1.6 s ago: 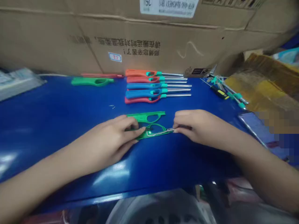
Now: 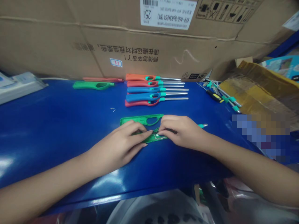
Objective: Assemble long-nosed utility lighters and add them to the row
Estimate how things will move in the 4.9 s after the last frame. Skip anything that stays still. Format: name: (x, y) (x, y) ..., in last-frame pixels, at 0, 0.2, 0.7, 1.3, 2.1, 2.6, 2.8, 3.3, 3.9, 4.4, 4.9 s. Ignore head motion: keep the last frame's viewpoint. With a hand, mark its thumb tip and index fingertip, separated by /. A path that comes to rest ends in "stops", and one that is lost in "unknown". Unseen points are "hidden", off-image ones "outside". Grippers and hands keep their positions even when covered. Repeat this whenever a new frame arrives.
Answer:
metal nozzle tube with teal collar: (200, 126) (188, 130) (183, 131) (186, 127) (181, 127) (178, 131) (181, 130) (179, 130) (175, 130) stops
left hand: (144, 143)/(155, 135) (144, 144)/(155, 136) (143, 144)/(152, 136) (144, 143)/(154, 134) (143, 141)/(154, 133) (143, 141)/(153, 133) (143, 141)/(153, 134) (143, 140)/(153, 132) (142, 140)/(155, 133) (141, 140)/(155, 135) (138, 142)/(154, 135)
right hand: (159, 131)/(161, 135) (161, 130)/(161, 133) (173, 133)/(179, 134) (174, 131)/(180, 134) (173, 129)/(178, 130) (169, 130)/(175, 129) (170, 133)/(177, 131) (172, 129)/(166, 131) (164, 134)/(164, 133) (165, 138)/(167, 137) (164, 140)/(164, 134)

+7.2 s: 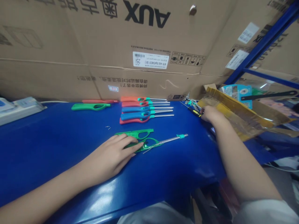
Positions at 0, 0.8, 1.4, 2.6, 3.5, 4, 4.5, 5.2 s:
metal nozzle tube with teal collar: (173, 139) (173, 139) (173, 139) (173, 139) (173, 139) (173, 139) (173, 139) (178, 134)
small teal trigger piece: hidden (187, 105) (158, 130) (161, 130) (162, 131) (159, 131) (149, 145) (147, 146)
right hand: (197, 115)/(199, 113) (178, 108)/(178, 107) (158, 129)/(159, 127) (162, 126)/(160, 129) (165, 131)/(165, 131) (164, 132)/(164, 133) (156, 144)/(155, 146) (154, 146)/(155, 147)

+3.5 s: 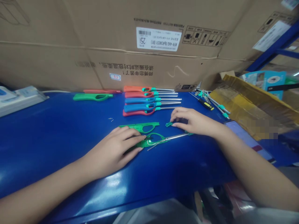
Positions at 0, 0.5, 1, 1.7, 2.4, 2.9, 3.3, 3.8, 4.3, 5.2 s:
metal nozzle tube with teal collar: (178, 136) (178, 136) (178, 136) (190, 130) (190, 130) (188, 129) (186, 128) (186, 128) (186, 128) (181, 127)
small teal trigger piece: (169, 124) (166, 125) (154, 140) (152, 141) stops
left hand: (141, 148)/(148, 139) (140, 148)/(148, 140) (141, 149)/(149, 140) (140, 148)/(149, 141) (140, 149)/(151, 137) (139, 151)/(153, 141) (141, 150)/(149, 139) (142, 149)/(148, 141) (141, 149)/(147, 140) (135, 152)/(151, 140)
right hand: (172, 125)/(172, 125) (171, 126)/(171, 127) (162, 139)/(161, 141) (160, 141)/(160, 142) (164, 143)/(160, 146) (162, 145)/(156, 146) (158, 142)/(159, 143) (162, 141)/(160, 144) (162, 141)/(160, 143) (162, 146)/(157, 146)

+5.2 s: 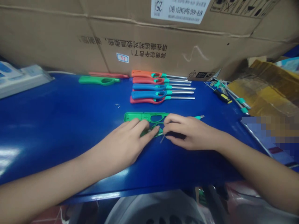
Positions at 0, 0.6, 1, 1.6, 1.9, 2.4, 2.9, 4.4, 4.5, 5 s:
green lighter shell half with wiring: (152, 132) (154, 129) (152, 127) (151, 125) (152, 127) (152, 130) (153, 130) (157, 134) stops
metal nozzle tube with teal collar: (197, 118) (193, 111) (194, 110) (209, 124) stops
small teal trigger piece: (160, 131) (159, 127) (157, 125) (155, 122) (156, 125) stops
left hand: (142, 140)/(159, 129) (146, 137)/(159, 124) (145, 135)/(157, 123) (141, 135)/(161, 126) (138, 137)/(162, 129) (137, 137)/(162, 132) (138, 137)/(161, 132) (154, 130)/(152, 128) (154, 129)/(153, 127) (153, 129)/(156, 122)
right hand: (170, 137)/(165, 137) (172, 130)/(170, 130) (171, 127)/(166, 127) (206, 91)/(202, 89) (222, 92)/(220, 90) (222, 96)/(226, 94) (222, 96)/(225, 94) (165, 134)/(165, 135) (165, 132)/(165, 134) (167, 130)/(166, 131)

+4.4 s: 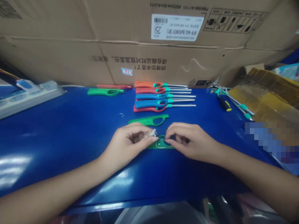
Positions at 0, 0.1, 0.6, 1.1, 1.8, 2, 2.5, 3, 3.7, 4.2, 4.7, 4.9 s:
clear lighter gas tank: (146, 136) (145, 135) (145, 135) (148, 138) (150, 139) (150, 139) (150, 141) (151, 145) (150, 143) stops
left hand: (157, 139)/(155, 136) (157, 137)/(155, 135) (156, 137)/(159, 130) (159, 138)/(160, 133) (160, 141)/(163, 135) (159, 141)/(163, 135) (159, 143)/(165, 137) (159, 146)/(169, 140) (159, 145)/(166, 138) (160, 144)/(165, 137) stops
right hand: (168, 142)/(167, 143) (167, 140)/(168, 142) (169, 139)/(168, 139) (164, 138)/(165, 138) (166, 137)/(164, 140) (166, 138)/(164, 141) (165, 139)/(164, 144) (166, 144)/(164, 149) (165, 141)/(169, 143) (165, 141)/(168, 142) stops

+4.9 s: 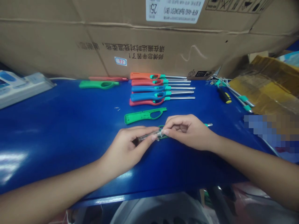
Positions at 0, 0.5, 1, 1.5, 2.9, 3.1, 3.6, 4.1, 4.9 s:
green lighter shell half with wiring: (160, 138) (160, 138) (160, 138) (160, 138) (153, 135) (152, 135) (151, 136) stops
left hand: (158, 136)/(162, 131) (157, 135)/(160, 129) (157, 133)/(159, 129) (157, 133)/(160, 128) (151, 137)/(152, 134) (149, 140)/(149, 138) (144, 141)/(147, 139) (145, 139)/(148, 139) (144, 139)/(146, 141)
right hand: (162, 133)/(164, 136) (162, 131)/(164, 131) (161, 132)/(164, 132) (162, 132)/(165, 133) (162, 129)/(163, 130) (163, 128)/(163, 131) (165, 139)/(154, 133) (164, 141)/(152, 134) (165, 143)/(154, 134)

